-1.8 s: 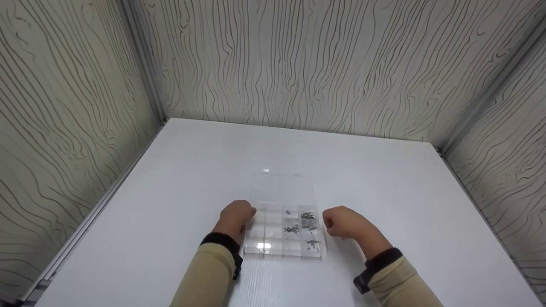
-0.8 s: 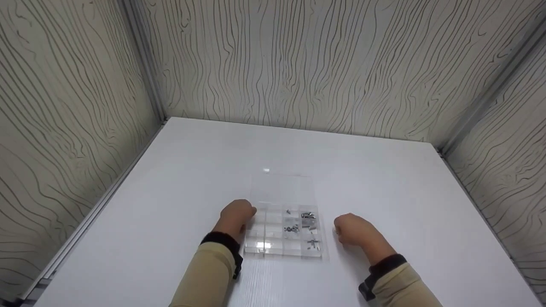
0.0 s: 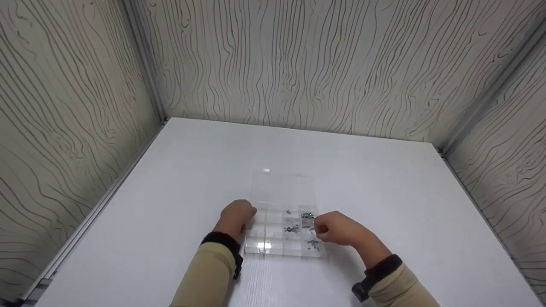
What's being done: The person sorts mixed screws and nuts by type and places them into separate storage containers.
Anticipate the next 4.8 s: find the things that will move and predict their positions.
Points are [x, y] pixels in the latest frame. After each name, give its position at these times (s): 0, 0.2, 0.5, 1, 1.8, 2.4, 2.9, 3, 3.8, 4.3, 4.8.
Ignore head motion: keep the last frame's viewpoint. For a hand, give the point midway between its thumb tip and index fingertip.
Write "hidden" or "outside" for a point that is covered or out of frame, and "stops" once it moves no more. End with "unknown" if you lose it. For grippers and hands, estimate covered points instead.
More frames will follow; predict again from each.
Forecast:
small metal screw: hidden hidden [339, 233] [335, 229] [332, 228] [317, 235] hidden hidden hidden hidden hidden
small metal screw: hidden hidden hidden hidden hidden hidden [337, 243] [337, 243] [331, 225] [324, 223] [318, 236]
right hand: [326, 243] [327, 238] [336, 228] [344, 236] [340, 237] [327, 244] [333, 231] [335, 228] [339, 233] [333, 232] [328, 243]

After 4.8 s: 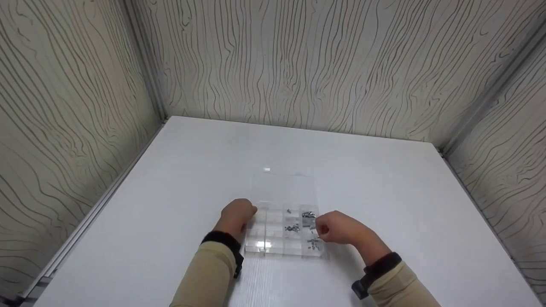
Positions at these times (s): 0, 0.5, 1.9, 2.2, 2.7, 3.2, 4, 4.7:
small metal nut: hidden hidden hidden hidden hidden hidden [327, 216] [298, 211]
right hand: [328, 243] [338, 236] [333, 238] [328, 242] [336, 235] [356, 239] [334, 226] [306, 219]

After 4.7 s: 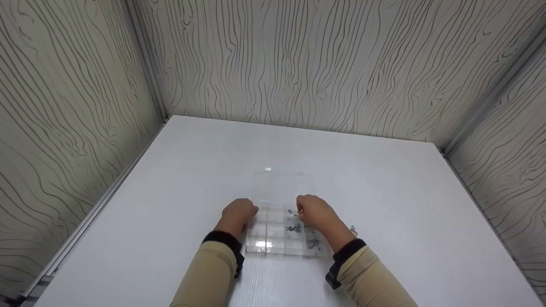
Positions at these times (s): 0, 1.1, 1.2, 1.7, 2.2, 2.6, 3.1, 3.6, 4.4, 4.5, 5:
small metal nut: [352, 228] hidden hidden [349, 227] [348, 226] [325, 214] [297, 211] hidden hidden hidden hidden
right hand: [307, 219] [358, 233] [360, 235] [360, 235] [358, 236] [332, 221] [304, 219] [320, 215] [350, 236] [349, 237] [342, 232]

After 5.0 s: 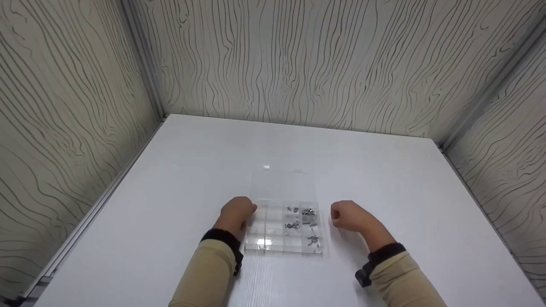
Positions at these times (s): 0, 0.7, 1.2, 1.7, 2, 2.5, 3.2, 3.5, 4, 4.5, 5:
short dark screw: [333, 222] [318, 230] hidden hidden hidden hidden hidden hidden hidden hidden hidden
small metal nut: [355, 230] [355, 230] [355, 230] [352, 228] [351, 227] [350, 225] [305, 216] [296, 220] hidden hidden hidden
right hand: [341, 229] [327, 238] [353, 230] [363, 236] [363, 237] [361, 234] [314, 226] [305, 227] [321, 217] [357, 221] [357, 225]

